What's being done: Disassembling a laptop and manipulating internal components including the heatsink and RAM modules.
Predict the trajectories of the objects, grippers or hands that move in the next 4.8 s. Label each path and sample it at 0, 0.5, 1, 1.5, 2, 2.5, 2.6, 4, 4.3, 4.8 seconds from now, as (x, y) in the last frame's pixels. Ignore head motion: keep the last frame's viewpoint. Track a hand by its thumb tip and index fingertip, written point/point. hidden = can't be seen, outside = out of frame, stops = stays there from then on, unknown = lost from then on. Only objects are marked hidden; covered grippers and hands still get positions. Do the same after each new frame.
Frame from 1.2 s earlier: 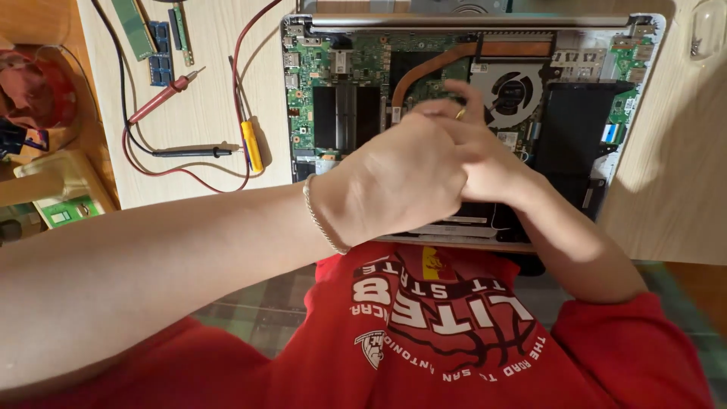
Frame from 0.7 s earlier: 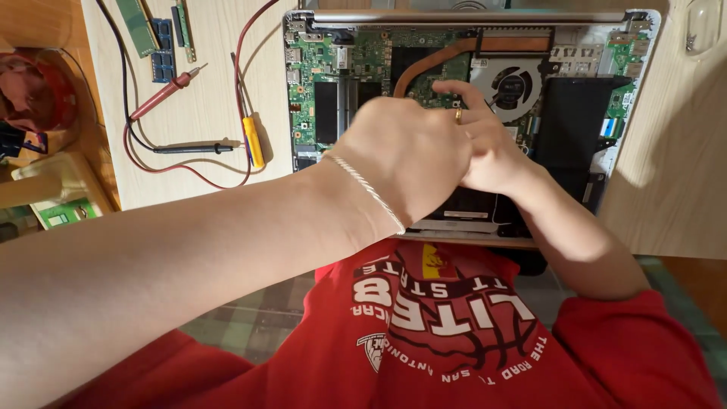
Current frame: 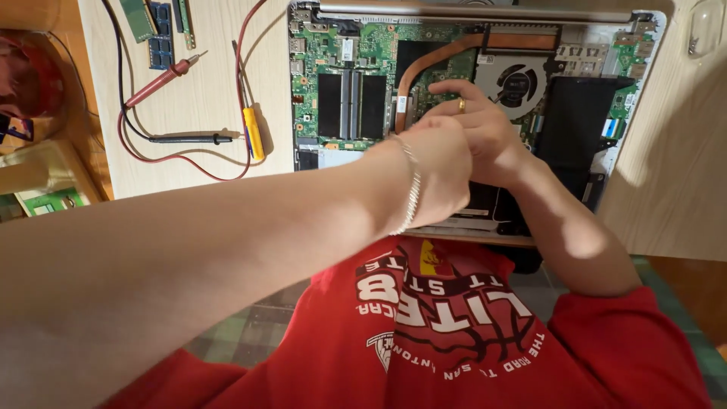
yellow and red handled screwdriver: hidden hidden hidden (294, 158) (380, 112) (399, 102) (399, 102) hidden (375, 85) (271, 141)
left hand: (411, 197)/(413, 200) (427, 194)/(433, 189) (369, 162)/(358, 147) (273, 160)/(286, 137) (377, 118)/(359, 115) (403, 108)/(368, 119) (403, 108)/(365, 119) (393, 138)/(398, 129) (344, 108)/(345, 91) (275, 155)/(261, 133)
right hand: (425, 165)/(425, 151) (421, 154)/(427, 148) (442, 124)/(439, 123) (434, 147)/(412, 155) (453, 115)/(424, 112) (451, 120)/(424, 113) (450, 121)/(424, 114) (443, 135)/(443, 117) (431, 128)/(420, 98) (415, 139)/(418, 100)

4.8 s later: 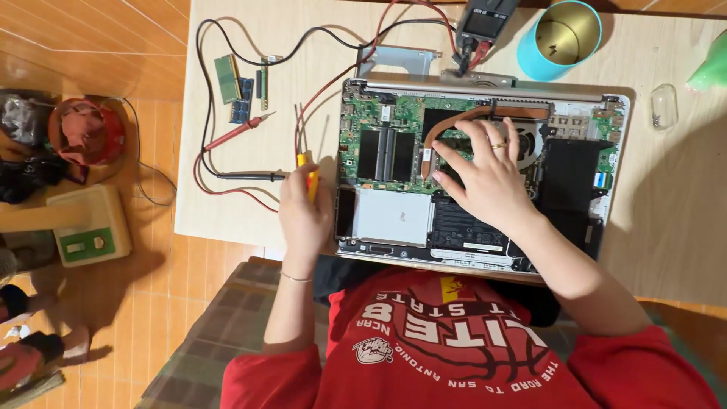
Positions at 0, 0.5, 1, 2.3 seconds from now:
yellow and red handled screwdriver: (314, 177) (329, 152) stops
green RAM module: (228, 78) (228, 78) (228, 78) (235, 54)
left hand: (320, 183)/(312, 164) (331, 161)/(326, 144) (232, 76)/(221, 68) (232, 57)/(226, 60)
right hand: (436, 177)/(438, 147) (484, 191)/(486, 161) (577, 109)/(575, 101) (559, 115)/(556, 104)

